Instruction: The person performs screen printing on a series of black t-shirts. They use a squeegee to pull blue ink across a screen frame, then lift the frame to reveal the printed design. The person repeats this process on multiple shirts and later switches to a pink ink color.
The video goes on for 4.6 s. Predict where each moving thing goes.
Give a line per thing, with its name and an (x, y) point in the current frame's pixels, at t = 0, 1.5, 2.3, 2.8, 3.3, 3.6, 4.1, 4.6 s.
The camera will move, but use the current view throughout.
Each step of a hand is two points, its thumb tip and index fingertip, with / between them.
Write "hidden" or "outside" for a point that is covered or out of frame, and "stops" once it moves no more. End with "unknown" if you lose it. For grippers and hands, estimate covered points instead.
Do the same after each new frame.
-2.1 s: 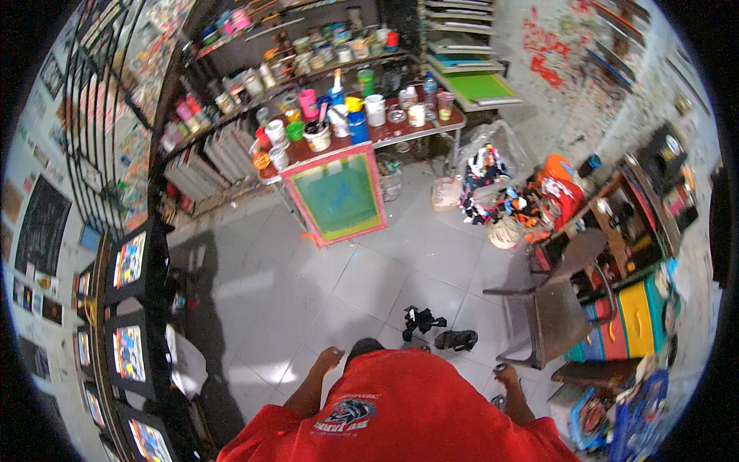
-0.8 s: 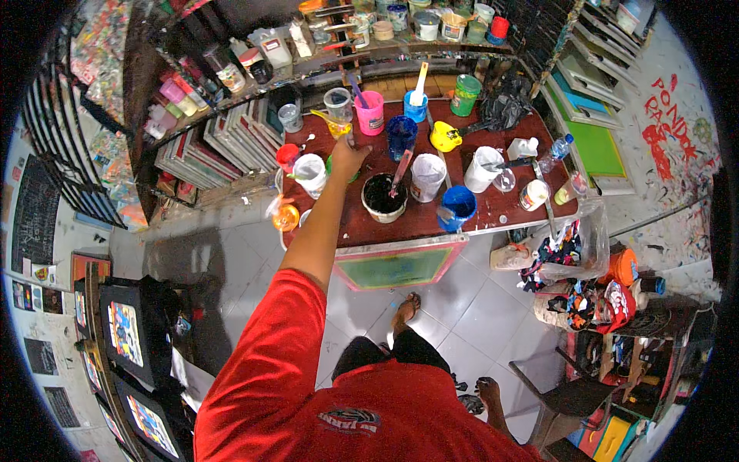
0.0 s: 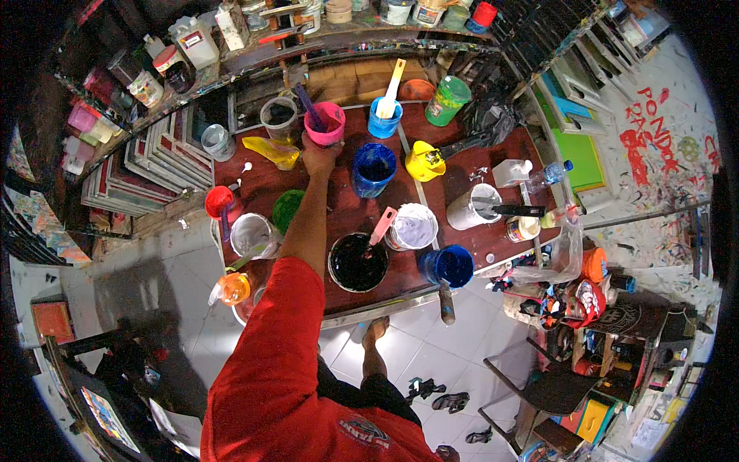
pink plastic ink cup: (324, 125) outside outside outside outside hidden hidden hidden
left hand: (342, 142)/(307, 128) outside outside outside outside unknown

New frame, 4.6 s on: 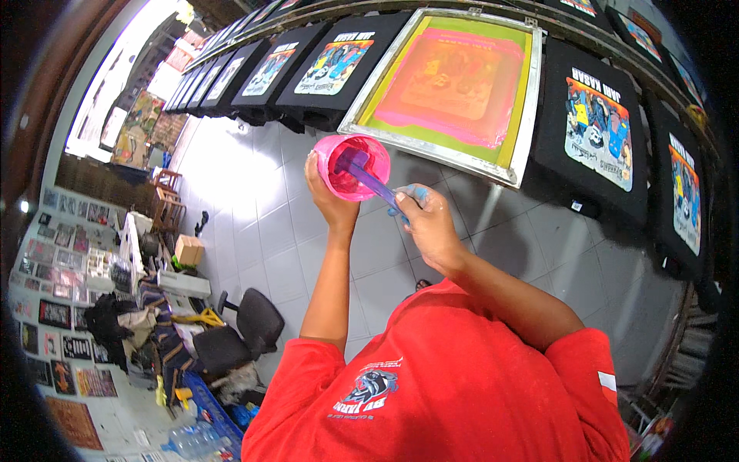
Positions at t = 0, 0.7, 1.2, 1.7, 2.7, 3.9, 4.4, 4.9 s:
pink plastic ink cup: (352, 167) (321, 127) (286, 88) (282, 96) (367, 78) (370, 30) (361, 33) (373, 27)
purple spatula: (373, 182) (355, 120) (325, 102) (316, 119) (428, 92) (460, 38) (492, 50) (528, 46)
left hand: (364, 174)/(318, 154) (327, 134)/(290, 109) (294, 95)/(250, 74) (297, 103)/(247, 82) (382, 102)/(354, 77) (387, 45)/(368, 31) (378, 48)/(361, 32) (389, 42)/(373, 27)
right hand: (399, 194)/(393, 200) (396, 146)/(395, 138) (358, 110)/(360, 117) (348, 132)/(340, 138) (464, 112)/(458, 114) (483, 47)/(479, 44) (517, 58)/(512, 57) (546, 51)/(547, 53)

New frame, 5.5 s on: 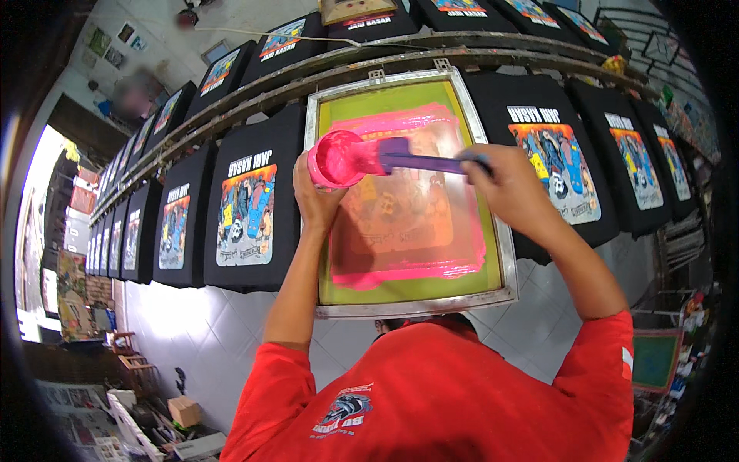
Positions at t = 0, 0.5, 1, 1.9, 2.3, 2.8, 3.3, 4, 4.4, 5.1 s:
pink plastic ink cup: (336, 161) (341, 162) (333, 164) (294, 185) (264, 206) (256, 212) (255, 213) (284, 191) (343, 193) (504, 371)
purple spatula: (418, 162) (376, 168) (365, 177) (448, 127) (409, 136) (377, 136) (421, 124) (476, 133) (461, 203) (549, 349)
left hand: (350, 179)/(311, 152) (359, 177)/(315, 152) (352, 179)/(307, 155) (320, 205)/(278, 187) (292, 220)/(252, 208) (283, 226)/(243, 215) (285, 224)/(247, 214) (313, 211)/(276, 192) (354, 223)/(328, 190) (493, 395)/(502, 363)
right hand: (470, 164)/(464, 161) (400, 169)/(397, 176) (398, 185)/(387, 186) (464, 148)/(463, 144) (423, 156)/(422, 154) (396, 148)/(398, 146) (444, 132)/(446, 130) (499, 143)/(494, 143) (495, 240)/(487, 233) (479, 456)/(517, 444)

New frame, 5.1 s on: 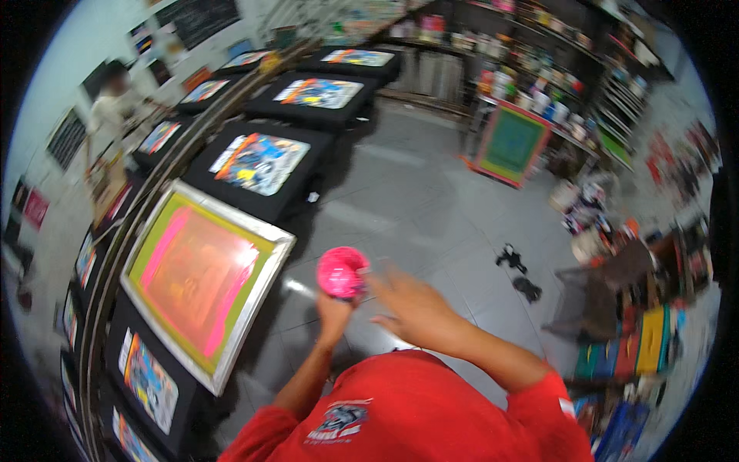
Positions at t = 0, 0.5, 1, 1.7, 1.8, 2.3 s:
pink plastic ink cup: (343, 274) (422, 216) (467, 145) (485, 132) (488, 124) (501, 92)
purple spatula: (340, 226) (437, 224) (483, 153) (495, 134) (498, 126) (501, 97)
left hand: (362, 293)/(337, 273) (435, 236)/(408, 213) (476, 162)/(455, 142) (500, 142)/(476, 130) (502, 134)/(479, 123) (510, 102)/(500, 92)
right hand: (379, 319)/(373, 274) (511, 243)/(516, 221) (520, 290)/(523, 291) (542, 158)/(543, 159) (536, 155)/(536, 156) (567, 246)/(567, 246)

